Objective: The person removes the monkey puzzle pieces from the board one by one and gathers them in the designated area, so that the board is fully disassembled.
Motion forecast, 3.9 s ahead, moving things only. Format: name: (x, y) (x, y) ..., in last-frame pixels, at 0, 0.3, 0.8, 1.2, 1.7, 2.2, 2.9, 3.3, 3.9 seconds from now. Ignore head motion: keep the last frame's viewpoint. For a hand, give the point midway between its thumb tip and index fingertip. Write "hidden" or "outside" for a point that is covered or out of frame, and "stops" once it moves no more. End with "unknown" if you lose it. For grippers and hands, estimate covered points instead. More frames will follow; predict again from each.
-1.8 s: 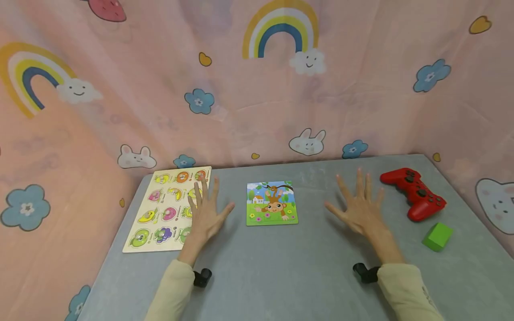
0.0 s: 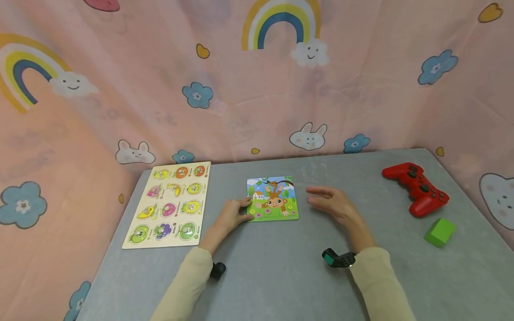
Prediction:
right hand: (315, 195) (305, 193) (290, 189) (281, 188) (272, 187) (272, 192) (269, 189) (266, 189) (262, 189)

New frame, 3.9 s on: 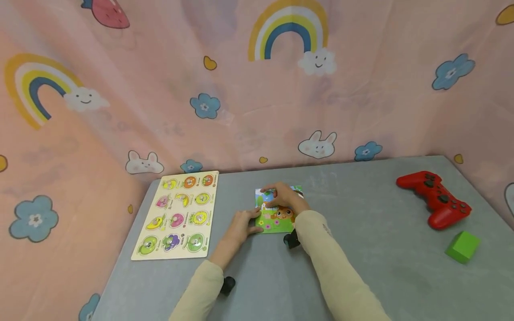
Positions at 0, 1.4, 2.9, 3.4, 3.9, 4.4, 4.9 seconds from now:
jigsaw piece with sky and tree: (268, 195) (266, 197) (267, 196) (267, 197) (273, 195) (282, 195) (291, 195)
right hand: (271, 198) (268, 198) (276, 194) (279, 194) (285, 193) (295, 192) (304, 192)

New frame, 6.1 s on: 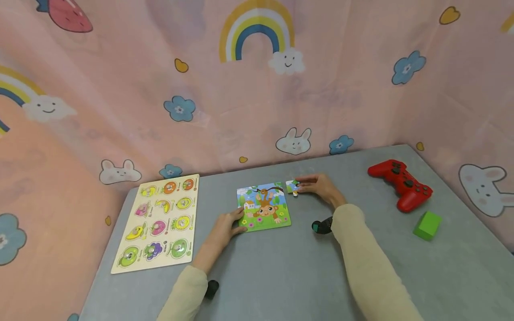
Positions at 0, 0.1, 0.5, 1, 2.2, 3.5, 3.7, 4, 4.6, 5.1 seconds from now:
right hand: (304, 184) (305, 184) (304, 183) (303, 184) (300, 180) (271, 190) (268, 192) stops

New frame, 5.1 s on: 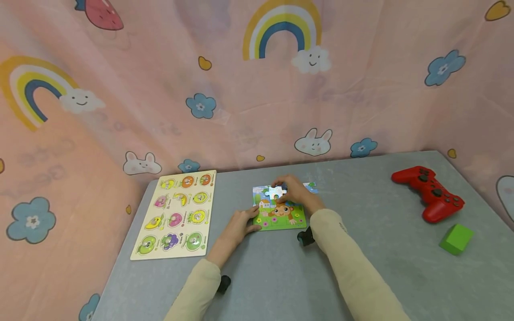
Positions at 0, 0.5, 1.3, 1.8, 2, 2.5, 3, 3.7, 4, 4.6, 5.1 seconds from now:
jigsaw piece with monkey legs: (275, 192) (278, 192) (283, 192) (288, 192) (292, 190) (302, 188) (319, 187) (329, 185) stops
right hand: (281, 193) (284, 190) (290, 190) (296, 188) (300, 187) (313, 185) (325, 184) (341, 182) stops

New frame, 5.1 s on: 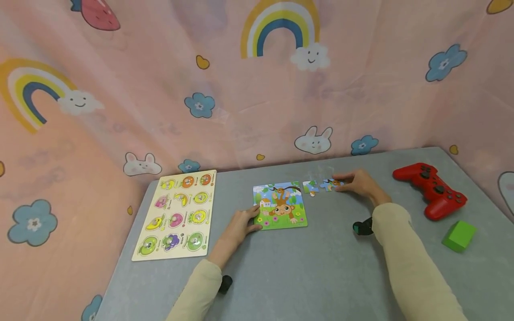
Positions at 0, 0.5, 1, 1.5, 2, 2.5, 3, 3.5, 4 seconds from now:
right hand: (340, 183) (340, 183) (345, 177) (330, 180) (311, 186) (300, 191) (298, 192) stops

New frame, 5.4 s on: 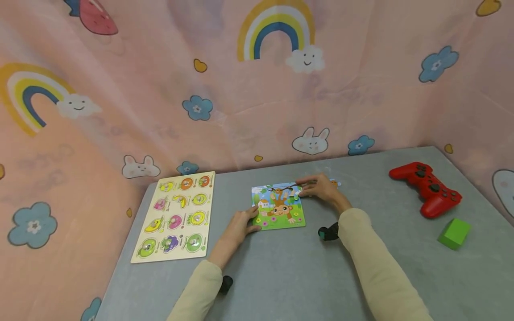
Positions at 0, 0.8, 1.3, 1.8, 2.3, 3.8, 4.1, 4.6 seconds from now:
jigsaw piece with leafy branch: (296, 190) (296, 190) (296, 189) (299, 189) (305, 185) (341, 183) stops
right hand: (305, 188) (306, 187) (307, 186) (310, 186) (315, 182) (354, 180) stops

